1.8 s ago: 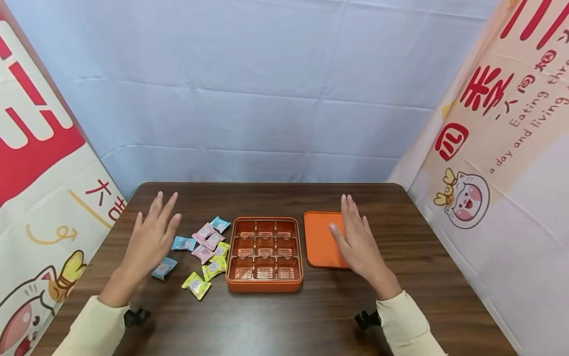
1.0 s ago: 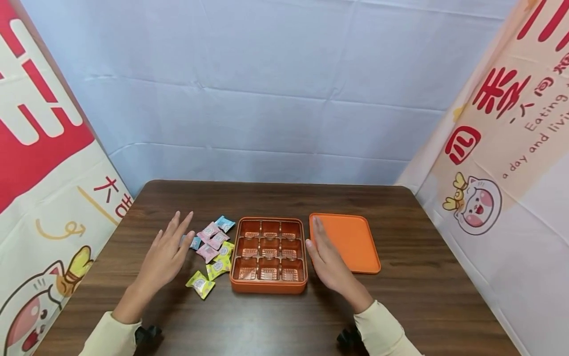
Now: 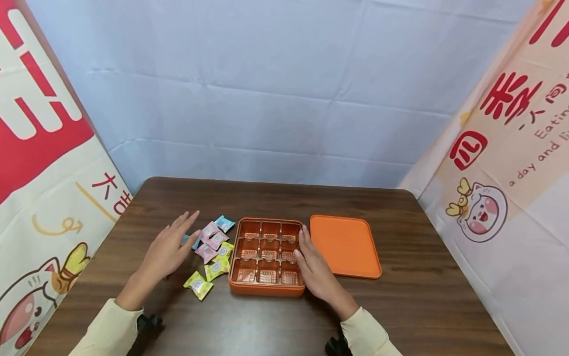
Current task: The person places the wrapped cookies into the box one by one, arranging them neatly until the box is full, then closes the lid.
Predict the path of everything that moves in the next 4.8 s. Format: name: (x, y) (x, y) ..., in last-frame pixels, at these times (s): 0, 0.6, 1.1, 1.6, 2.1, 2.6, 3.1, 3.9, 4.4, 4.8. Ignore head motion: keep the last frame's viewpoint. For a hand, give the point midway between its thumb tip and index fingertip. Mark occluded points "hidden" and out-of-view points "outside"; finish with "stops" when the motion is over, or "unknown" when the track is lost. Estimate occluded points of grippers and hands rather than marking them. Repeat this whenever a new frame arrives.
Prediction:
left hand: (206, 223) (209, 227) (210, 232) (213, 231) (215, 231) (216, 231) (214, 230) (213, 229) (213, 224) (217, 226)

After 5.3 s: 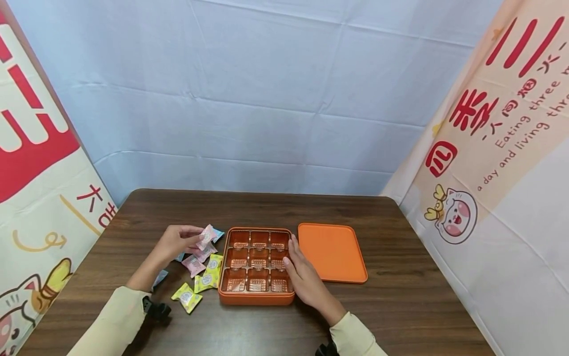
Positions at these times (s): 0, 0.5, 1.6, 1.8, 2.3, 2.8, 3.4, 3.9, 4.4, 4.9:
pink wrapped cookie: (206, 235) (210, 234) (217, 232) (218, 233) (222, 233) (226, 235) (226, 235) (226, 235) (230, 236) (234, 236)
left hand: (211, 234) (214, 233) (218, 229) (219, 230) (223, 233) (225, 233) (224, 232) (224, 233) (228, 233) (233, 232)

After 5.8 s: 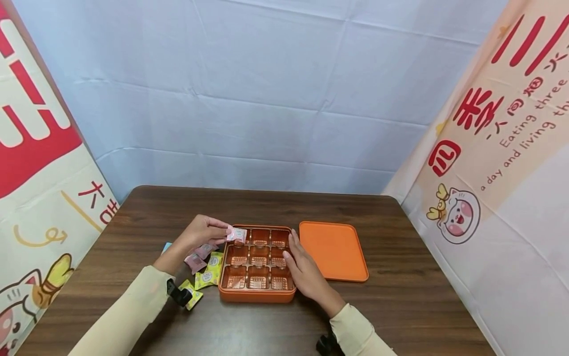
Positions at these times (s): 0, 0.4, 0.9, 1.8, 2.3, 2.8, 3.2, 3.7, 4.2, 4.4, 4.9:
left hand: (236, 229) (238, 229) (240, 231) (240, 231) (236, 229) (226, 227) (223, 231) (218, 235) (214, 239) stops

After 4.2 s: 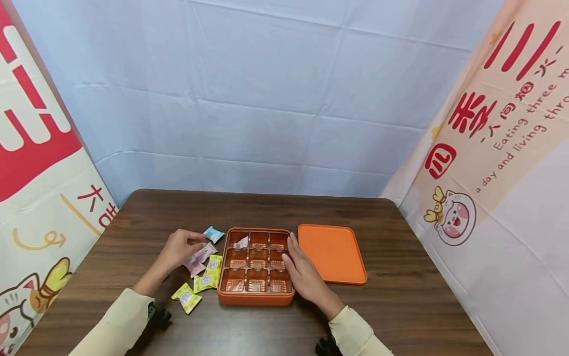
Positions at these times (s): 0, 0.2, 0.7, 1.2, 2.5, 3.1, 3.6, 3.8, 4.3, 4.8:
pink wrapped cookie: (205, 252) (205, 252) (206, 252) (206, 251) (208, 249) (207, 249) (208, 246) (209, 245) (211, 243) (213, 238)

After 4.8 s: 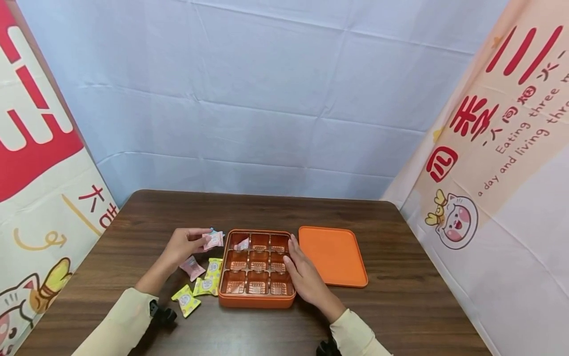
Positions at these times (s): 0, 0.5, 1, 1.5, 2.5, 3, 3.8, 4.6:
pink wrapped cookie: (213, 239) (215, 238) (216, 236) (222, 236) (239, 237) (245, 238) (253, 240) (257, 241)
left hand: (217, 234) (217, 233) (217, 232) (222, 234) (237, 232) (244, 233) (251, 234) (258, 235)

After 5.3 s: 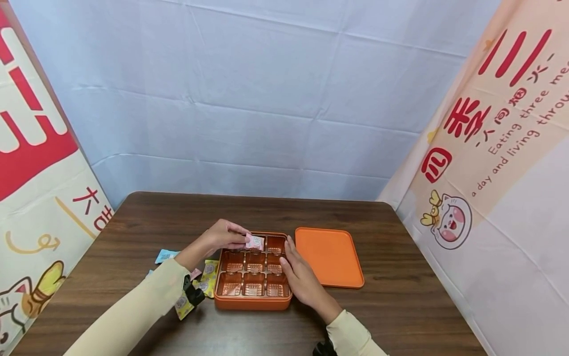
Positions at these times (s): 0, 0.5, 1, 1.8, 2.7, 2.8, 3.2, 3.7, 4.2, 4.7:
left hand: (256, 237) (256, 236) (249, 232) (236, 225) (225, 226) (224, 226) (218, 227) (218, 228) (219, 231) (221, 232)

